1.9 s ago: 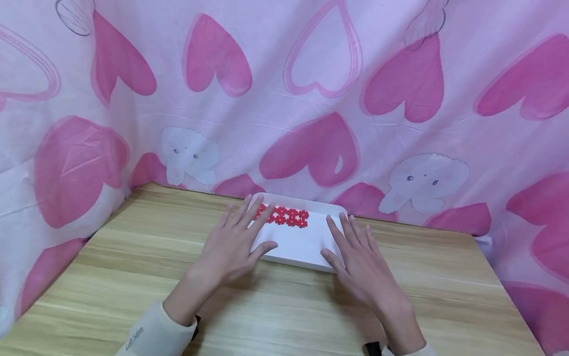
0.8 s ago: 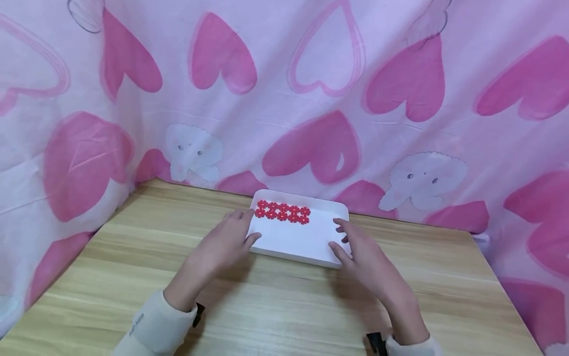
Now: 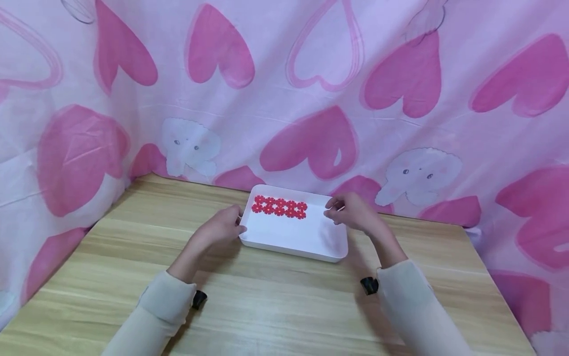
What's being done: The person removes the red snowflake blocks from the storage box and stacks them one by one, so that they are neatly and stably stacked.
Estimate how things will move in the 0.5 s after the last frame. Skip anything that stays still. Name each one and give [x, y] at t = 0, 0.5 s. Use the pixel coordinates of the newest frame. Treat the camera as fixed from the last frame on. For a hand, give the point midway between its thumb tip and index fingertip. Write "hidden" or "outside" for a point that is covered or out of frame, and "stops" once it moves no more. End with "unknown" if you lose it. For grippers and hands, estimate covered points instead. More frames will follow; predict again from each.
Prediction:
right hand: [327, 214] [313, 206]

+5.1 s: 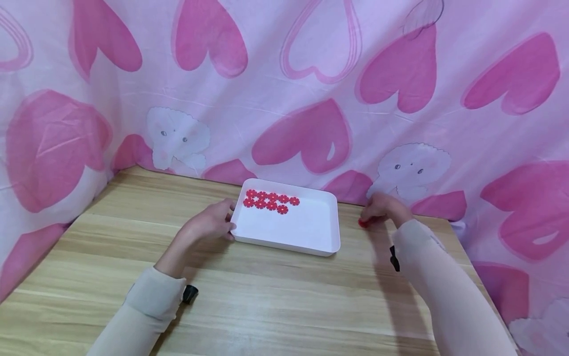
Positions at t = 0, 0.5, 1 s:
right hand: [365, 220] [347, 205] [329, 199]

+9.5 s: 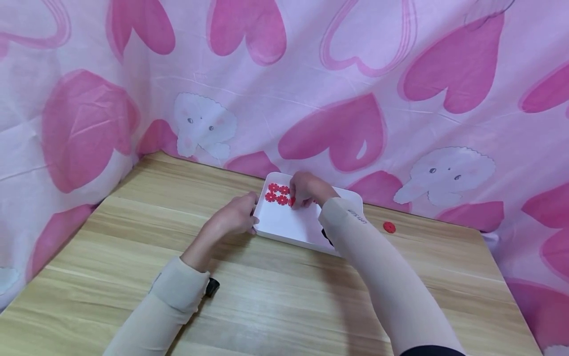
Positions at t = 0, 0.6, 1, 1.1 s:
red snowflake block: [293, 201] [299, 198] [311, 198] [316, 199]
right hand: [292, 204] [300, 199] [312, 198] [315, 198]

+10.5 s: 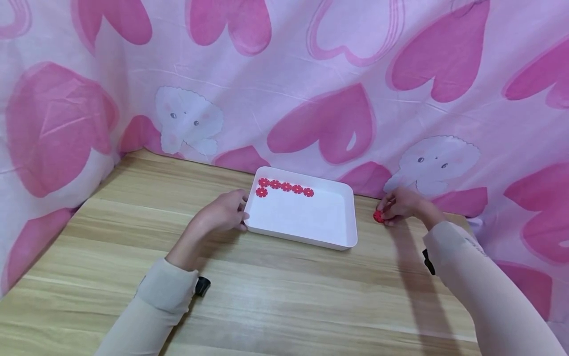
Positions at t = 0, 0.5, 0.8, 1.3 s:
right hand: [384, 216] [380, 204] [368, 196] [345, 189]

